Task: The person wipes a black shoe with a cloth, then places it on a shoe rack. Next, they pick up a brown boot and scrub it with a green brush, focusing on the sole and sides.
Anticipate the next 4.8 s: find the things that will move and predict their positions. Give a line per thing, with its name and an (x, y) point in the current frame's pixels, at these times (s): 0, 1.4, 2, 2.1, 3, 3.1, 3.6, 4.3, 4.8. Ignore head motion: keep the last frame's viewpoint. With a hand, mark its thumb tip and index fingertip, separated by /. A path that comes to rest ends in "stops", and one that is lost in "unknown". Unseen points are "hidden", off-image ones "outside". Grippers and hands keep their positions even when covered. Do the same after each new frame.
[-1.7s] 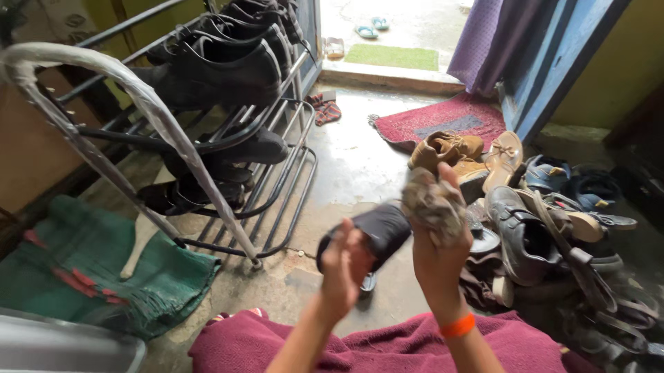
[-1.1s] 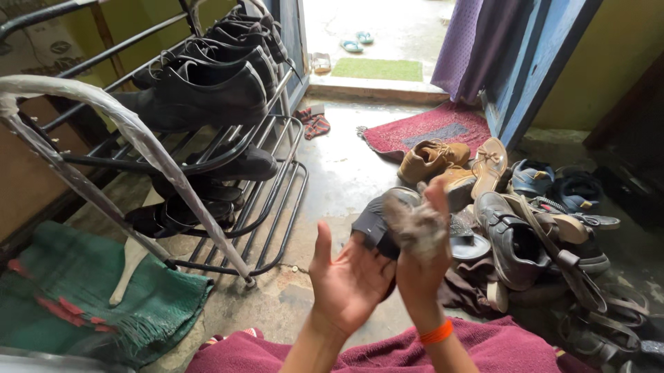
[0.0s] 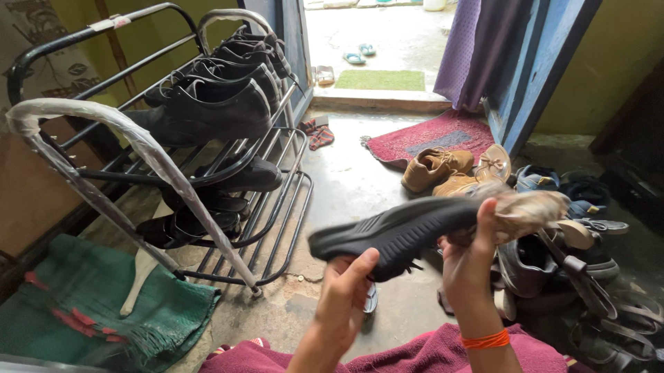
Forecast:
black lace-up sneaker: (394, 234) (366, 240) (379, 252) (368, 246) (378, 226) (376, 226) (357, 244) (357, 230) (355, 236)
patterned beige cloth: (521, 210) (365, 225) (420, 192) (390, 223) (363, 244) (351, 251) (374, 226) (366, 258) (362, 261)
left hand: (373, 252)/(380, 241) (314, 246)/(375, 235) (329, 252)/(389, 249) (331, 251)/(385, 243) (329, 244)/(380, 233) (320, 241)/(372, 230) (322, 251)/(372, 236) (314, 245)/(370, 231) (315, 247)/(368, 238)
right hand: (493, 210)/(466, 193) (366, 236)/(366, 225) (419, 191)/(420, 180) (386, 238)/(383, 225) (368, 245)/(363, 228) (359, 258)/(351, 234) (383, 230)/(378, 203) (367, 256)/(362, 228) (372, 251)/(368, 225)

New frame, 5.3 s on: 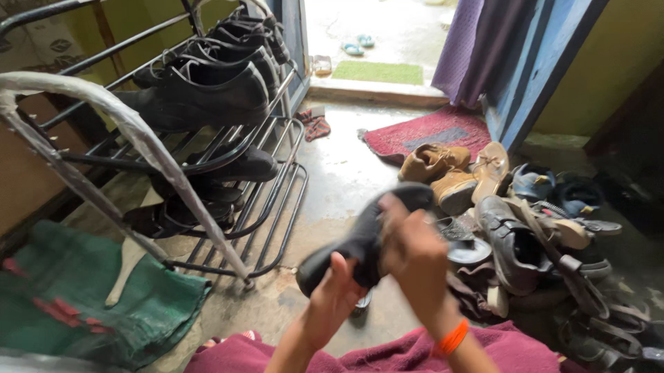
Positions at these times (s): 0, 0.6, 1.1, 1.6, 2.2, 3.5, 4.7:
black lace-up sneaker: (363, 240) (382, 265) (379, 261) (376, 263) (370, 240) (371, 241) (350, 251)
patterned beige cloth: (386, 226) (417, 221) (418, 223) (410, 227) (378, 311) (417, 251) hidden
left hand: (333, 251)/(384, 243) (343, 263)/(392, 258) (342, 262)/(391, 253) (330, 254)/(389, 251) (285, 239)/(353, 221) (341, 246)/(374, 240) (364, 271)/(369, 249)
right hand: (393, 219)/(390, 194) (414, 217)/(412, 203) (422, 218)/(432, 195) (415, 230)/(417, 208) (392, 288)/(393, 267) (420, 238)/(419, 224) (358, 247)/(350, 242)

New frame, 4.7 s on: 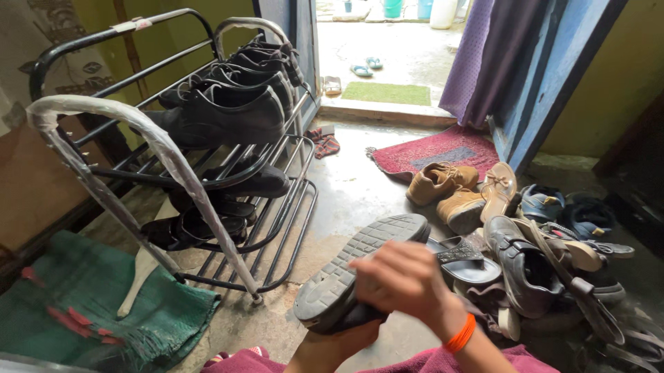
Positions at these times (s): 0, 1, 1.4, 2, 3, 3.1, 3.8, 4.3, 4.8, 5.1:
black lace-up sneaker: (355, 269) (382, 269) (363, 279) (354, 289) (359, 274) (357, 263) (349, 240) (374, 248) (368, 264) (356, 263)
patterned beige cloth: hidden (370, 328) (439, 243) (420, 252) (397, 272) (382, 294) (359, 340) (392, 322) (417, 304) (409, 281)
left hand: (369, 290)/(374, 268) (397, 336)/(400, 304) (356, 281)/(381, 263) (353, 309)/(360, 275) (354, 263)/(365, 260) (341, 252)/(360, 249) (339, 259)/(364, 251) (400, 287)/(370, 253) (362, 276)/(363, 265) (367, 286)/(372, 268)
right hand: (363, 266)/(355, 261) (351, 312)/(349, 308) (425, 227)/(422, 223) (421, 222)/(418, 215) (415, 261)/(404, 256) (392, 281)/(383, 277) (376, 297)/(356, 293) (436, 280)/(417, 277) (468, 257)/(447, 267) (432, 291)/(412, 272)

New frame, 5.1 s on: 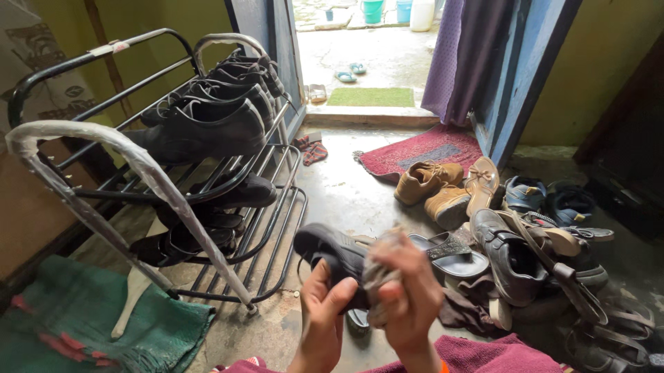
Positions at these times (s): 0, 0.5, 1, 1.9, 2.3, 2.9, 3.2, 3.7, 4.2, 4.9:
black lace-up sneaker: (337, 263) (339, 268) (318, 262) (372, 315) (347, 281) (332, 263) (343, 294) (332, 311) (357, 271) (314, 257)
patterned beige cloth: (382, 275) (379, 279) (402, 282) (354, 250) (359, 271) (357, 338) (386, 312) (394, 306) (397, 236) (382, 277)
left hand: (349, 284)/(353, 267) (313, 253)/(339, 246) (300, 249)/(307, 239) (361, 302)/(364, 321) (330, 257)/(329, 280) (340, 289)/(348, 308) (349, 324)/(347, 342) (279, 267)/(335, 252) (329, 266)/(346, 267) (293, 224)/(299, 255)
right hand: (402, 281)/(386, 267) (351, 309)/(350, 299) (411, 293)/(428, 257) (342, 220)/(334, 213) (368, 267)/(357, 254) (351, 248)/(349, 231) (337, 214)/(333, 209) (367, 236)/(340, 240) (390, 238)/(374, 231) (385, 281)/(380, 267)

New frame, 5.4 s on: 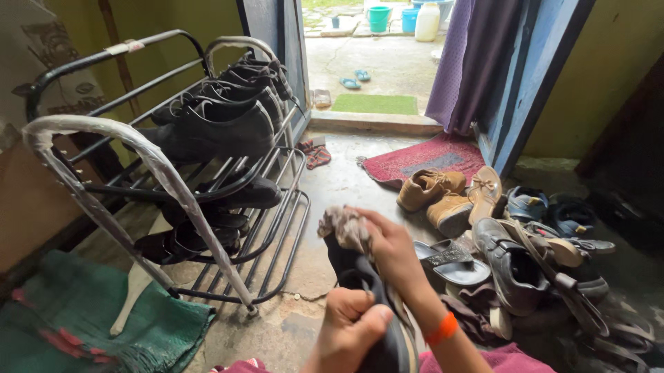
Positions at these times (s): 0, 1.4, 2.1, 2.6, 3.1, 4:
black lace-up sneaker: (371, 295) (375, 289) (336, 278) (336, 289) (329, 265) (337, 174)
patterned beige cloth: (347, 228) (389, 264) (387, 254) (346, 263) (403, 283) (372, 248)
left hand: (386, 311)/(356, 332) (345, 277)/(356, 284) (370, 295)/(372, 302) (373, 313)/(367, 308) (345, 266)/(351, 258) (310, 211)/(299, 196)
right hand: (366, 219)/(351, 209) (411, 244)/(413, 227) (391, 242)/(398, 227) (358, 269)/(349, 248) (407, 271)/(403, 259) (366, 209)/(359, 216)

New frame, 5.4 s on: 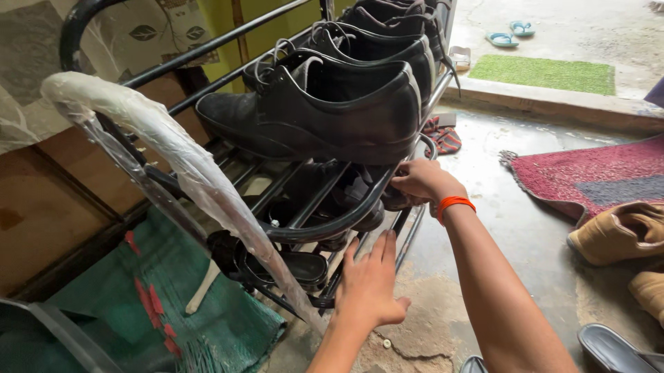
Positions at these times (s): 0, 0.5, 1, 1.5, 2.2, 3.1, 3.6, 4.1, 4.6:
patterned beige cloth: hidden (434, 231) (432, 234) (427, 233) (539, 350) (554, 322) outside outside outside
brown suede boot: (620, 233) (620, 233) (620, 233) (620, 233) (620, 233) (538, 258) (493, 316) (518, 358) (460, 362)
grey oval brush with green bristles: (474, 366) (474, 366) (474, 366) (474, 366) (474, 366) (474, 366) (474, 366) outside outside
left hand: (405, 305)/(384, 232) (402, 301)/(385, 228) (392, 296)/(386, 230) (376, 274)/(386, 221) (377, 279)/(393, 231) (382, 282)/(395, 232) (504, 369)/(495, 361) outside outside
right hand: (392, 181)/(396, 175) (395, 170)/(398, 163) (400, 177)/(403, 174) (397, 175)/(405, 178) (546, 288)/(559, 276) (542, 307)/(540, 290) (587, 372)/(591, 342) outside outside

